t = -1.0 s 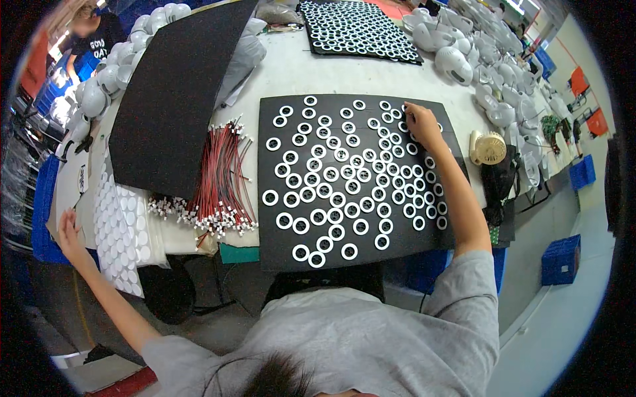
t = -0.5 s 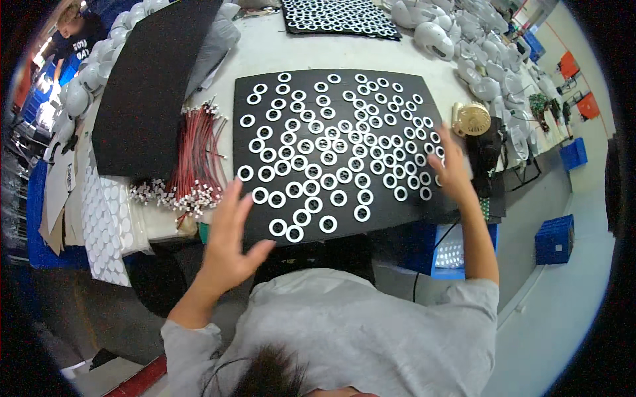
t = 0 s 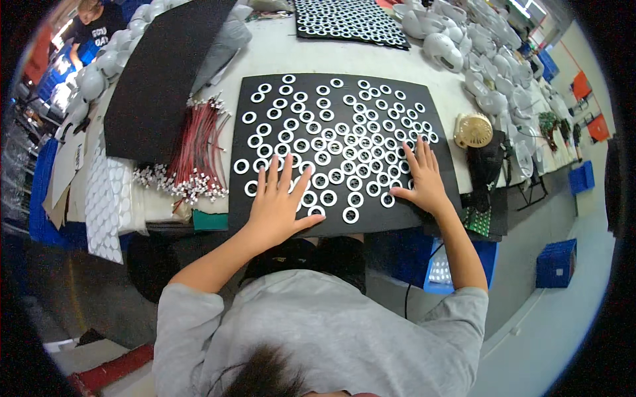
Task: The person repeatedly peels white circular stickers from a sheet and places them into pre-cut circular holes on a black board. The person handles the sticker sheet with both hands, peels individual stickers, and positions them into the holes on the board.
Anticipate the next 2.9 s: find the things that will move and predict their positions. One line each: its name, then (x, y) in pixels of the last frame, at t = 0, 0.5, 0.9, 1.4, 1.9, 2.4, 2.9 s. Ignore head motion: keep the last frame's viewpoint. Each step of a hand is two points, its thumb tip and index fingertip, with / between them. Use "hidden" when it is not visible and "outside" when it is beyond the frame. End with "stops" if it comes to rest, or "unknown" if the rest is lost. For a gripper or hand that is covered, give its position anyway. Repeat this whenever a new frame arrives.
bunch of white rings: (336, 148) (334, 142) (334, 136) (335, 132) (336, 126) (336, 121) (338, 121)
left hand: (319, 217)/(308, 168) (324, 226)/(317, 169) (342, 187)/(327, 141) (312, 201)/(305, 151) (312, 164)/(295, 119) (347, 158)/(340, 120) (297, 172)/(284, 125)
right hand: (391, 191)/(407, 144) (353, 225)/(361, 168) (350, 187)/(361, 143) (376, 184)/(389, 141) (384, 156)/(400, 122) (351, 163)/(368, 121) (381, 166)/(404, 125)

